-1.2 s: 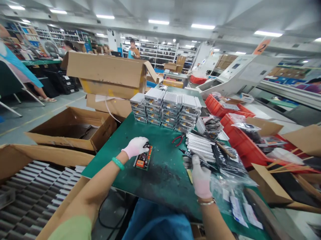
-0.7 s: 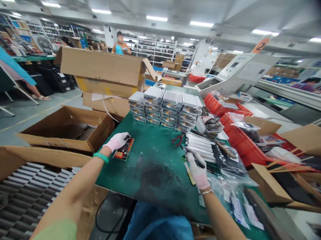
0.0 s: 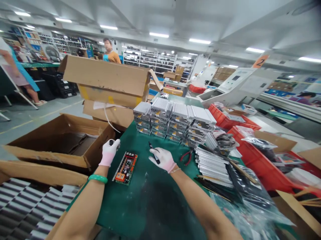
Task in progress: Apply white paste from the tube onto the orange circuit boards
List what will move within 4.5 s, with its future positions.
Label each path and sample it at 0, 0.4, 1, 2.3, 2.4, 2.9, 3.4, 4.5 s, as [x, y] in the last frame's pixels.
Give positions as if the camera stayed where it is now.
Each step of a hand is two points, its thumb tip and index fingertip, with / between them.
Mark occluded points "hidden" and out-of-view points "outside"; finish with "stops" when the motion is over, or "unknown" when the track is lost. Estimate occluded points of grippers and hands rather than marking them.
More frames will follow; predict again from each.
black marker pen: [154, 154] [141, 144] [140, 141] [151, 144] [146, 144] [139, 136] [140, 137] [147, 142]
right hand: [150, 156]/[150, 152] [139, 143]/[138, 140] [138, 139]/[137, 137] [147, 142]/[146, 140] [142, 142]/[142, 139] [136, 135]/[137, 133] [138, 136]/[138, 134] [144, 139]/[143, 134]

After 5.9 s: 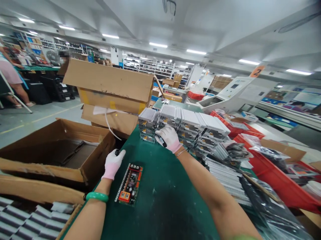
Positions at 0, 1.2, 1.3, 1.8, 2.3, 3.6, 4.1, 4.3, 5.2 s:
black marker pen: [161, 140] [174, 135] [175, 135] [169, 138] [173, 146] [167, 144] [176, 151] [177, 151] [164, 149]
right hand: [156, 135]/[156, 134] [170, 131]/[168, 127] [170, 131]/[169, 127] [165, 135]/[163, 131] [169, 141]/[167, 138] [163, 142]/[161, 137] [172, 149]/[170, 144] [174, 148]/[172, 143] [161, 147]/[160, 143]

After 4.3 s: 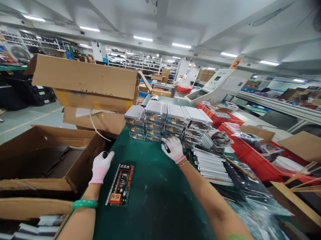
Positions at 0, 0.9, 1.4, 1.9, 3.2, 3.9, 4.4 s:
black marker pen: [166, 147] [154, 147] [154, 152] [153, 151] [168, 153] [177, 154] [180, 153]
right hand: [163, 144]/[161, 140] [151, 144]/[149, 141] [151, 150]/[149, 147] [150, 149]/[149, 146] [166, 152]/[165, 148] [173, 152]/[172, 148] [177, 151]/[176, 147]

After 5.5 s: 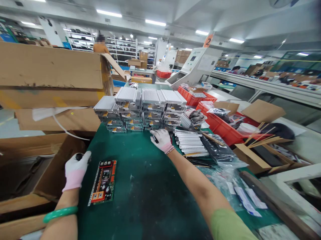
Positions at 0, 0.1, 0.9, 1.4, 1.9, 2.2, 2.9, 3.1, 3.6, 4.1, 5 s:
black marker pen: [154, 137] [155, 137] [166, 137] [164, 134] [165, 135] [166, 132] [155, 127] [153, 125] [160, 128] [168, 126] [153, 125]
right hand: [151, 136]/[150, 132] [151, 137]/[150, 132] [162, 135]/[162, 131] [160, 133]/[158, 129] [160, 132]/[159, 128] [162, 130]/[161, 125] [152, 128]/[148, 121] [149, 124]/[146, 119] [157, 126]/[154, 120] [165, 124]/[163, 118] [150, 124]/[148, 119]

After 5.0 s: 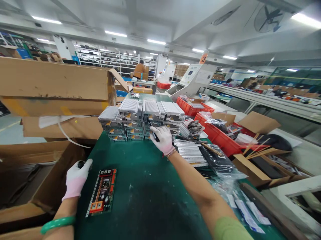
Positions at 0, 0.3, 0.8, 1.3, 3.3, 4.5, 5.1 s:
black marker pen: [154, 134] [161, 138] [180, 131] [183, 132] [171, 140] [175, 139] [182, 142]
right hand: [151, 133]/[149, 128] [158, 136]/[156, 132] [177, 130]/[177, 124] [180, 130]/[181, 124] [169, 138]/[168, 134] [172, 140]/[171, 135] [179, 142]/[179, 137]

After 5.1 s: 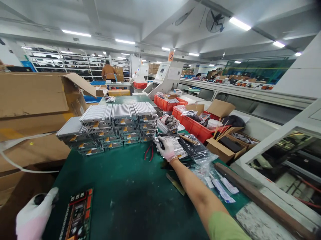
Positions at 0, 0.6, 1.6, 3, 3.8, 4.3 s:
black marker pen: [160, 142] [157, 147] [155, 148] [151, 151] [101, 192] [76, 216]
black marker cap: [39, 199] [40, 199] [40, 199] [40, 199] [57, 207] [61, 213]
left hand: [57, 188]/[54, 196] [58, 188]/[55, 197] [58, 188]/[55, 198] [59, 189]/[56, 197] [71, 192]/[61, 208] [70, 198]/[61, 214]
right hand: [158, 143]/[158, 138] [154, 146]/[152, 141] [152, 146]/[151, 144] [149, 151]/[146, 148] [103, 195]/[101, 194] [79, 219]/[75, 218]

